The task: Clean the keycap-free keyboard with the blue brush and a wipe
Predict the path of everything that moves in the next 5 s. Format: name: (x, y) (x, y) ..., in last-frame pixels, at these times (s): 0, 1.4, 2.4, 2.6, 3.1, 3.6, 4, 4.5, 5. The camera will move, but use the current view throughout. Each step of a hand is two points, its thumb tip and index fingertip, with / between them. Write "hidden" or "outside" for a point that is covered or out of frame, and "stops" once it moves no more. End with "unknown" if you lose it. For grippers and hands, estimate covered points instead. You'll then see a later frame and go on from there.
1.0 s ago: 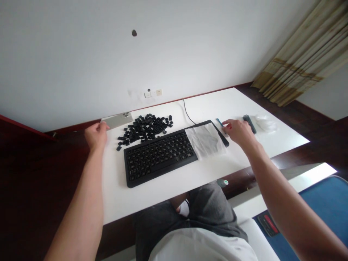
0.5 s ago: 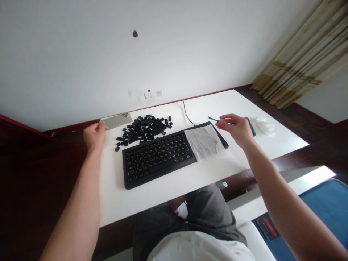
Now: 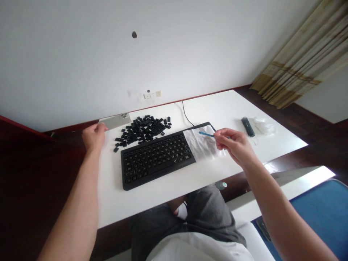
blue brush with white bristles: (211, 135) (204, 137) (205, 137) (203, 135) (204, 149) (160, 158) (123, 157) (123, 168) (123, 174)
white wipe sheet: (203, 144) (202, 146) (204, 147) (204, 147) (202, 143) (160, 160) (138, 174) stops
right hand: (213, 135)/(214, 136) (199, 137)/(200, 145) (201, 139)/(199, 146) (199, 135)/(199, 144) (200, 151)/(196, 150) (153, 160)/(152, 161) (118, 166)/(120, 167) (124, 175)/(126, 180) (125, 181)/(130, 179)

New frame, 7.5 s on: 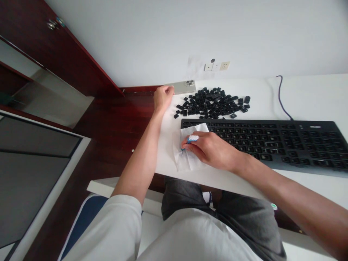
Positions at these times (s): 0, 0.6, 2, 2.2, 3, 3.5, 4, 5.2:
blue brush with white bristles: (194, 140) (197, 138) (193, 144) (197, 139) (196, 139) (216, 113) (257, 82) (232, 108)
white wipe sheet: (194, 149) (196, 149) (194, 151) (193, 151) (195, 150) (204, 143) (226, 121) (229, 139)
left hand: (173, 86)/(173, 95) (173, 86)/(174, 95) (173, 86)/(173, 96) (173, 86)/(173, 95) (173, 86)/(173, 96) (181, 82)/(178, 94) (224, 120)/(213, 118) (202, 91)/(198, 100)

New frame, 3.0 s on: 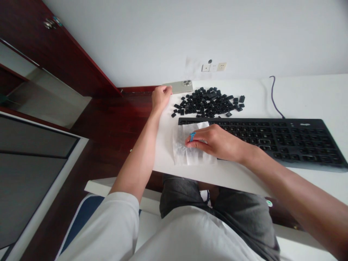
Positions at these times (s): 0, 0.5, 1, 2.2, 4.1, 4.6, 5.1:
blue brush with white bristles: (192, 136) (211, 111) (249, 82) (226, 106) hidden (208, 140) (220, 122)
white wipe sheet: (191, 147) (201, 140) (226, 118) (227, 133) hidden (200, 134) (206, 130)
left hand: (171, 86)/(171, 96) (178, 82)/(176, 94) (220, 118)/(209, 117) (199, 91)/(195, 99) (200, 94)/(193, 100) stops
right hand: (188, 144)/(188, 148) (201, 121)/(199, 125) (239, 84)/(227, 97) (213, 116)/(210, 120) unknown

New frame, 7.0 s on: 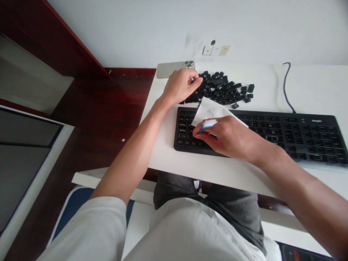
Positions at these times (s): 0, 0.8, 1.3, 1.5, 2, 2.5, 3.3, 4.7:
blue brush with white bristles: (206, 127) (203, 127) (210, 127) (210, 126) (203, 133) (241, 92) (236, 92) (202, 120)
white wipe sheet: (214, 114) (214, 114) (214, 114) (214, 114) (214, 114) (224, 123) (239, 130) (205, 138)
left hand: (203, 78)/(195, 89) (203, 78)/(195, 88) (202, 78)/(196, 88) (202, 78)/(196, 88) (202, 78)/(195, 88) (207, 96)/(201, 97) (196, 125)/(195, 124) (177, 141)/(180, 138)
right hand: (198, 134)/(194, 138) (198, 134)/(194, 137) (196, 138)/(197, 137) (196, 138)/(195, 138) (195, 137)/(192, 141) (215, 103)/(215, 109) (217, 101)/(215, 105) (196, 131)/(191, 133)

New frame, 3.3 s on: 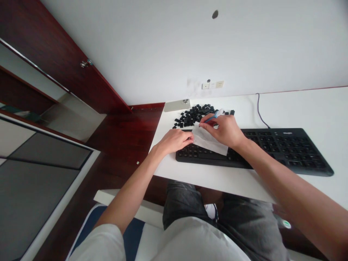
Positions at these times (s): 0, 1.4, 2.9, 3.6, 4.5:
blue brush with white bristles: (212, 118) (193, 137) (189, 143) (191, 143) (195, 148)
white wipe sheet: (209, 141) (189, 146) (186, 142) (185, 141) (185, 147)
left hand: (192, 142)/(193, 142) (179, 154)/(181, 153) (177, 154)/(181, 153) (175, 152)/(178, 150) (174, 150)/(177, 144)
right hand: (201, 124)/(202, 127) (188, 145)/(187, 147) (185, 148)/(186, 150) (185, 149)/(186, 151) (186, 152)/(182, 155)

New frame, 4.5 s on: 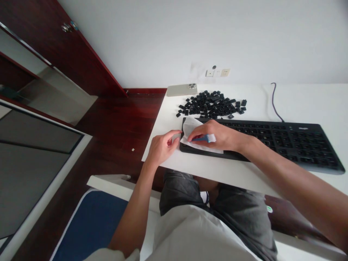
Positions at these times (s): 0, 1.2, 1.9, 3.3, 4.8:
blue brush with white bristles: (203, 138) (190, 137) (187, 127) (191, 120) (181, 134)
white wipe sheet: (198, 137) (201, 143) (199, 143) (201, 141) (199, 125)
left hand: (177, 140)/(181, 133) (187, 152)/(184, 131) stops
right hand: (192, 143)/(187, 145) (186, 139)/(188, 146) (184, 136)/(183, 138) (188, 129)/(187, 130) (184, 138)/(183, 140)

